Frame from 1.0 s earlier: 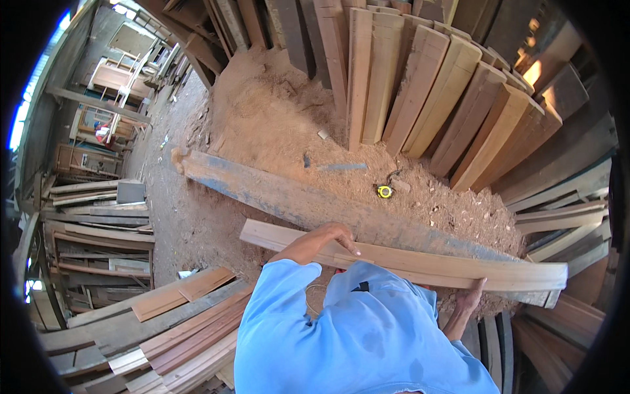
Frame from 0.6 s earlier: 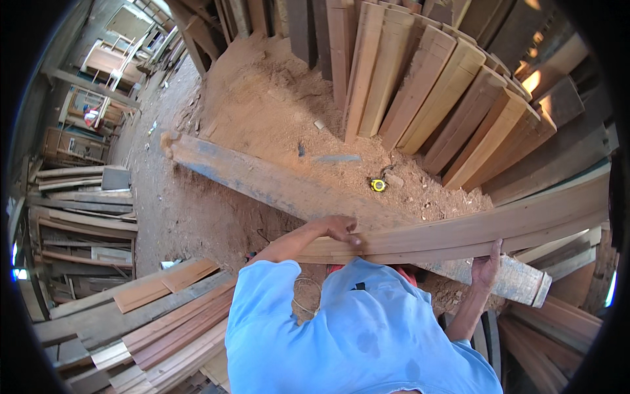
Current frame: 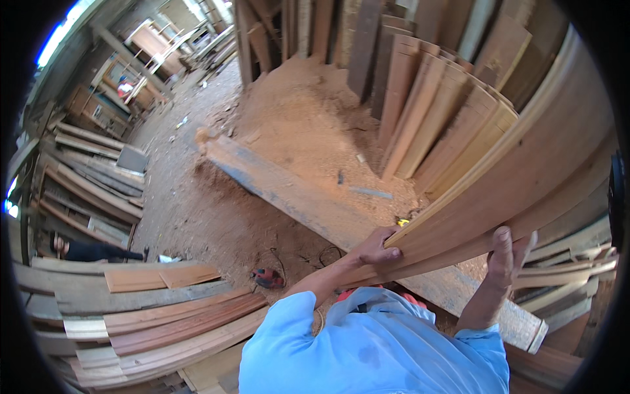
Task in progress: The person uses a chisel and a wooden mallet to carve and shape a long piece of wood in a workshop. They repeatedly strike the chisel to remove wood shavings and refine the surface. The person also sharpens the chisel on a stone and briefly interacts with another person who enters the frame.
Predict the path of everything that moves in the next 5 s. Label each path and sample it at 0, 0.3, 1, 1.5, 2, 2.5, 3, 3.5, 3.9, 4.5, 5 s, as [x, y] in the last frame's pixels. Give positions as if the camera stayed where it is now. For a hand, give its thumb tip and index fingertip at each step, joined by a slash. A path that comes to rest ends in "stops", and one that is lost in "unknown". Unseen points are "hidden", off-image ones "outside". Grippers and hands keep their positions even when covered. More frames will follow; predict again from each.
long light-brown wooden plank: [477, 209] [367, 137] [283, 186] [304, 217] [306, 201] [320, 217] [329, 220] [327, 217] [326, 213] [345, 228] [349, 227]
left hand: [399, 255]/[409, 237] [340, 232]/[362, 207] [283, 194]/[296, 189] [307, 220]/[312, 224] [312, 215]/[300, 211] [400, 274]/[419, 250] [387, 279]/[409, 252] [370, 267]/[391, 240] [370, 262]/[391, 236] [367, 260]/[385, 238] [371, 251]/[383, 236]
right hand: [503, 232]/[522, 204] [396, 212]/[388, 113] [366, 269]/[379, 268] [377, 263]/[387, 270] [379, 243]/[386, 232] [475, 303]/[483, 308] [482, 289]/[475, 294] [464, 277]/[462, 284] [452, 286]/[461, 283] [439, 282]/[454, 278] [411, 286]/[435, 275]

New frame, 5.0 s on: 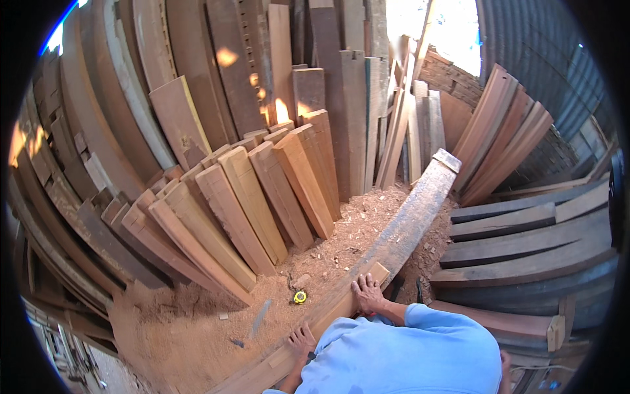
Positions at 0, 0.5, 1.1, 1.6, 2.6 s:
long light-brown wooden plank: [287, 353] [286, 352] [281, 354] [274, 363] [255, 381]
left hand: [316, 338]/[304, 324] [312, 336]/[303, 323] [304, 332]/[301, 320] [306, 330]/[301, 323] [321, 351]/[313, 349]
right hand: [360, 306]/[355, 281] [357, 308]/[354, 280] [355, 295]/[352, 278] [342, 305]/[344, 291] [334, 341]/[329, 339]

